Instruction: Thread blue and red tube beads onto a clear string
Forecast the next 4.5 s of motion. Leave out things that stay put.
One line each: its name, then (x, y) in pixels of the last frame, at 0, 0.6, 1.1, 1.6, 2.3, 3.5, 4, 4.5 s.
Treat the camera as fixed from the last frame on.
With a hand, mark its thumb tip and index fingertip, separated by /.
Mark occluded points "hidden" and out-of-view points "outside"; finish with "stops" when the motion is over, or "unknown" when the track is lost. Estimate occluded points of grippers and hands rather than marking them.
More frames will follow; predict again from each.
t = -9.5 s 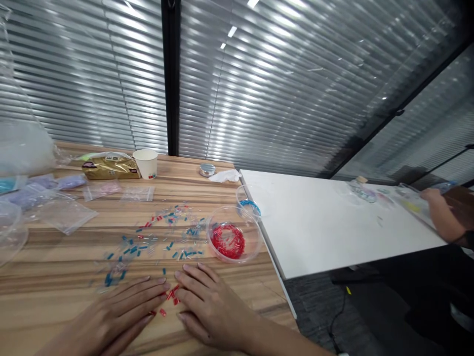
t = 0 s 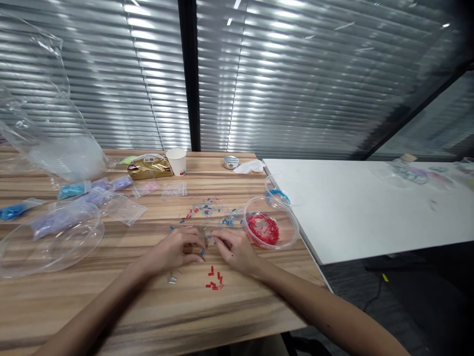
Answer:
left hand: (206, 257)/(206, 255) (197, 249)/(201, 253) (187, 223)/(190, 222) (196, 231)/(200, 230) (202, 250)/(204, 248) (202, 349)/(218, 324) (198, 343)/(201, 323) unknown
right hand: (217, 240)/(207, 239) (205, 253)/(202, 255) (202, 260)/(205, 259) (237, 235)/(225, 237) (281, 255)/(270, 244) (215, 310)/(192, 288) outside outside

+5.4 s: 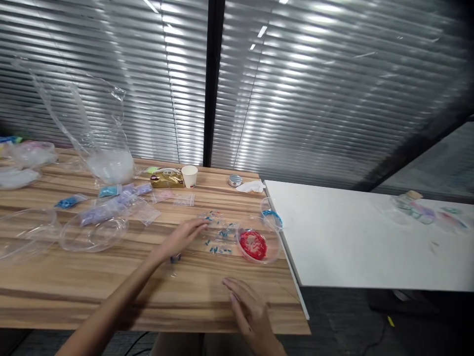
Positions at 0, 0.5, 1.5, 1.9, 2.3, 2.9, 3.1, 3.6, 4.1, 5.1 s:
left hand: (208, 228)/(214, 227) (191, 224)/(193, 226) (188, 230)/(190, 228) (190, 227)/(190, 227) (192, 222)/(192, 224) (195, 224)/(193, 224) (195, 224)/(193, 225) (191, 226)/(191, 228) (195, 215)/(197, 216) (195, 217)/(195, 217)
right hand: (234, 297)/(223, 282) (189, 234)/(185, 234) (212, 222)/(206, 218) (210, 222)/(205, 221) (210, 220)/(206, 220) (209, 222)/(207, 222) (209, 222)/(206, 224) (207, 219)/(199, 220) (207, 219)/(201, 219) (207, 215)/(207, 219)

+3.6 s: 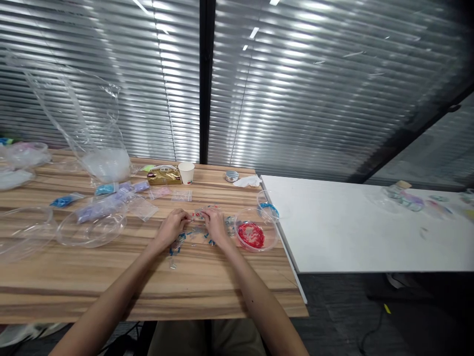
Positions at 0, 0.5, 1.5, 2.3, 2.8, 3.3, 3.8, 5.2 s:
left hand: (189, 220)/(189, 223) (193, 209)/(195, 210) (192, 212)/(193, 212) (195, 214)/(195, 215) (195, 214)/(194, 215) (194, 215)/(194, 216) (192, 212)/(192, 215) (192, 208)/(189, 214)

